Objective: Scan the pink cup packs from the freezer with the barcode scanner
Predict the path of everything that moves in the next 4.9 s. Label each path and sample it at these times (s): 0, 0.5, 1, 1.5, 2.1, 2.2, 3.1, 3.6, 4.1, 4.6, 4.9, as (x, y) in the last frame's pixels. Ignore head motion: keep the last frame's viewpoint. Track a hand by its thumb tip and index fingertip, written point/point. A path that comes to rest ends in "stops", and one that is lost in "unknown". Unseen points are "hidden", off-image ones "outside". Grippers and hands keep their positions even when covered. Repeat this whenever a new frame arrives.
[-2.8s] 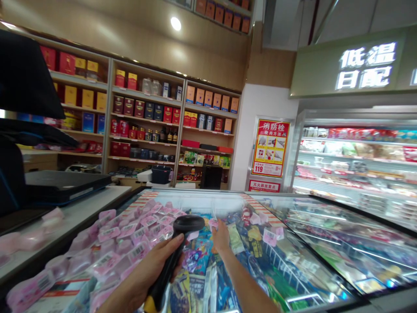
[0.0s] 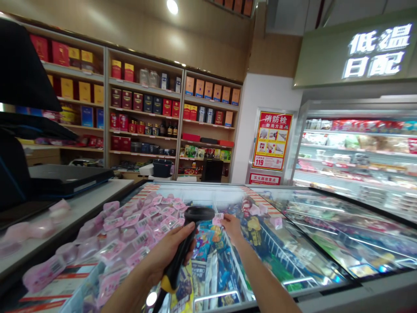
black and yellow barcode scanner: (186, 238) (176, 236) (172, 236) (189, 231) (190, 228) (193, 228) (190, 233) (180, 232) (181, 232) (210, 225) (210, 222)
pink cup pack: (218, 219) (215, 216) (196, 219) hidden hidden hidden hidden hidden hidden hidden hidden
pink cup pack: (255, 210) (255, 210) (255, 210) (255, 210) (250, 206) (248, 204) (226, 207) (214, 211) (203, 212) hidden hidden
left hand: (196, 223)/(196, 235) (185, 220)/(185, 234) (181, 221)/(182, 232) (197, 218)/(198, 228) (197, 218)/(198, 226) (200, 216)/(200, 226) (197, 219)/(198, 233) (189, 218)/(190, 229) (190, 217)/(190, 229) (218, 212)/(218, 230) (217, 211)/(218, 225)
right hand: (221, 220)/(219, 217) (217, 210)/(217, 208) (200, 211)/(201, 206) (241, 206)/(245, 202) (249, 209)/(251, 204) (248, 209)/(248, 203) (228, 215)/(226, 202) (214, 215)/(213, 208) (203, 210)/(206, 205) (248, 209)/(253, 202) (258, 209)/(262, 200)

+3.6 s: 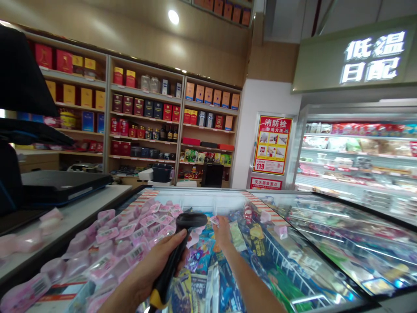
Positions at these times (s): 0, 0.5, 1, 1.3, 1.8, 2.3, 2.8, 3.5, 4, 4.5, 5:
black and yellow barcode scanner: (178, 246) (178, 246) (211, 237) (211, 233) (202, 240) (188, 253) (178, 252) (198, 255) (197, 254) (181, 261) (175, 265)
pink cup pack: (214, 221) (203, 222) hidden hidden hidden hidden hidden hidden hidden hidden hidden
pink cup pack: (265, 217) (265, 217) (265, 217) (264, 212) (247, 222) (225, 221) (212, 224) hidden hidden hidden hidden
pink cup pack: (281, 231) (281, 231) (281, 231) (281, 231) (281, 231) (281, 231) (281, 231) (281, 231) (271, 227) (219, 228) (210, 235)
left hand: (187, 231)/(189, 243) (188, 229)/(189, 242) (219, 223)/(219, 242) (218, 221)/(219, 237) (211, 225)/(210, 238) (197, 235)/(198, 248) (188, 234)/(191, 245) (207, 237)/(208, 252) (205, 237)/(206, 251) (190, 242)/(193, 257) (186, 244)/(190, 257)
right hand: (215, 224)/(214, 216) (203, 218)/(207, 212) (251, 216)/(256, 209) (261, 217)/(265, 207) (247, 228)/(244, 221) (225, 228)/(228, 219) (210, 230)/(212, 220) (258, 227)/(264, 215) (265, 230)/(266, 223) (220, 233)/(220, 221) (207, 238)/(210, 227)

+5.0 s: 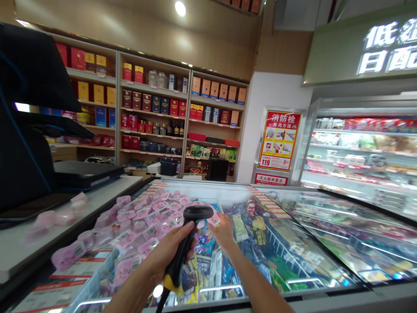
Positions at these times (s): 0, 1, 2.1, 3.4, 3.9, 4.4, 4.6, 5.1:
black and yellow barcode scanner: (186, 238) (176, 241) (175, 250) (176, 253) (191, 250) (189, 245) (190, 245) (186, 251)
pink cup pack: (214, 221) (212, 216) (211, 224) (214, 212) (222, 212) (255, 214) (259, 214) (258, 217)
left hand: (194, 222)/(198, 233) (180, 232)/(183, 245) (178, 240)/(187, 246) (180, 240)/(188, 248) (195, 234)/(201, 248) (195, 234)/(200, 242) (194, 235)/(200, 242) (191, 239)/(194, 253)
right hand: (212, 223)/(215, 214) (212, 221)/(212, 213) (210, 232)/(212, 224) (214, 216)/(216, 206) (224, 218)/(225, 203) (256, 216)/(260, 209) (258, 218)/(263, 210) (213, 230)/(219, 211)

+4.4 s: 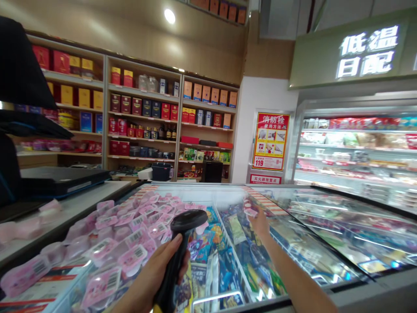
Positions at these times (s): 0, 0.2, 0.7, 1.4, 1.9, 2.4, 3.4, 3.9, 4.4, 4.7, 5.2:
black and yellow barcode scanner: (177, 249) (178, 249) (173, 256) (178, 254) (190, 245) (185, 230) (174, 228) (177, 230) (170, 227) (161, 226) (162, 226)
pink cup pack: hidden hidden (202, 224) (217, 214) (226, 213) (230, 214) (260, 229) stops
pink cup pack: hidden hidden hidden hidden hidden hidden hidden (213, 204) (222, 205) (229, 207) (244, 208)
left hand: (183, 235)/(190, 244) (182, 236)/(190, 245) (180, 241)/(183, 258) (184, 237)/(189, 251) (196, 228)/(199, 241) (191, 217)/(193, 229) (179, 214)/(183, 225) (181, 217)/(189, 223) (177, 216)/(183, 222) (165, 212)/(171, 217) (168, 213)/(173, 219)
right hand: (252, 215)/(256, 207) (255, 216)/(259, 208) (207, 232)/(213, 212) (220, 225)/(220, 206) (228, 220)/(230, 203) (231, 219)/(232, 209) unknown

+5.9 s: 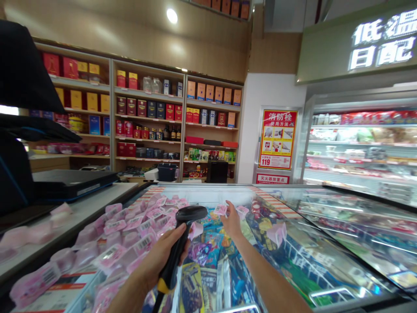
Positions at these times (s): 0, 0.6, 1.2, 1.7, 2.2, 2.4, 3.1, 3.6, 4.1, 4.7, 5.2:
black and yellow barcode scanner: (180, 239) (176, 236) (176, 237) (177, 238) (178, 239) (177, 239) (168, 239) (164, 238) (158, 238) (166, 242) (156, 243)
pink cup pack: (222, 210) (233, 212) (241, 219) stops
pink cup pack: hidden hidden (197, 228) (210, 217) (218, 213) (221, 213) (243, 211) stops
pink cup pack: hidden hidden hidden hidden hidden hidden hidden hidden (193, 215) (208, 211) (221, 213)
left hand: (187, 225)/(188, 238) (182, 222)/(187, 230) (182, 223)/(186, 231) (182, 223)/(187, 232) (184, 224)/(189, 233) (184, 224)/(186, 235) (175, 225)/(179, 234) (172, 224)/(176, 230) (165, 223)/(171, 228) (173, 227)/(176, 240) (164, 228)/(170, 233)
right hand: (223, 216)/(226, 201) (234, 215)/(236, 207) (213, 223)/(210, 210) (209, 226)/(209, 218) (220, 219)/(221, 211) (222, 219)/(224, 212) (246, 216)/(250, 207) (215, 217)/(214, 207) (194, 223)/(194, 210) (209, 218)/(213, 203) (221, 217)/(224, 209)

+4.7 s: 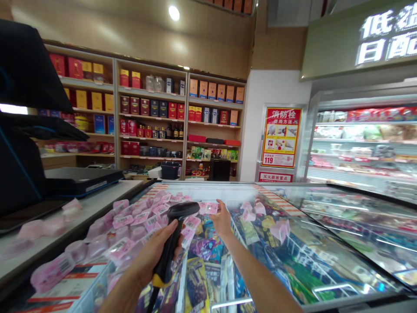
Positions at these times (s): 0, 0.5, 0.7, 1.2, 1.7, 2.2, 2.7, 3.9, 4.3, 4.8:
black and yellow barcode scanner: (173, 236) (163, 236) (160, 235) (157, 235) (161, 237) (163, 239) (161, 239) (170, 232) (171, 233) (174, 233)
pink cup pack: (212, 208) (225, 210) (231, 210) (234, 213) stops
left hand: (179, 222)/(182, 234) (171, 222)/(176, 227) (166, 221)/(172, 226) (163, 222)/(169, 225) (169, 223)/(174, 230) (170, 225)/(175, 232) (169, 225)/(173, 233) (178, 219)/(180, 230) (179, 220)/(179, 232) (181, 223)/(181, 236)
right hand: (213, 214)/(216, 200) (225, 214)/(228, 206) (230, 213)/(232, 207) (215, 212)/(217, 200) (203, 212)/(207, 200) (204, 214)/(206, 203) (207, 213)/(209, 202) (207, 213)/(210, 203) (209, 213)/(210, 202) (213, 214)/(212, 202)

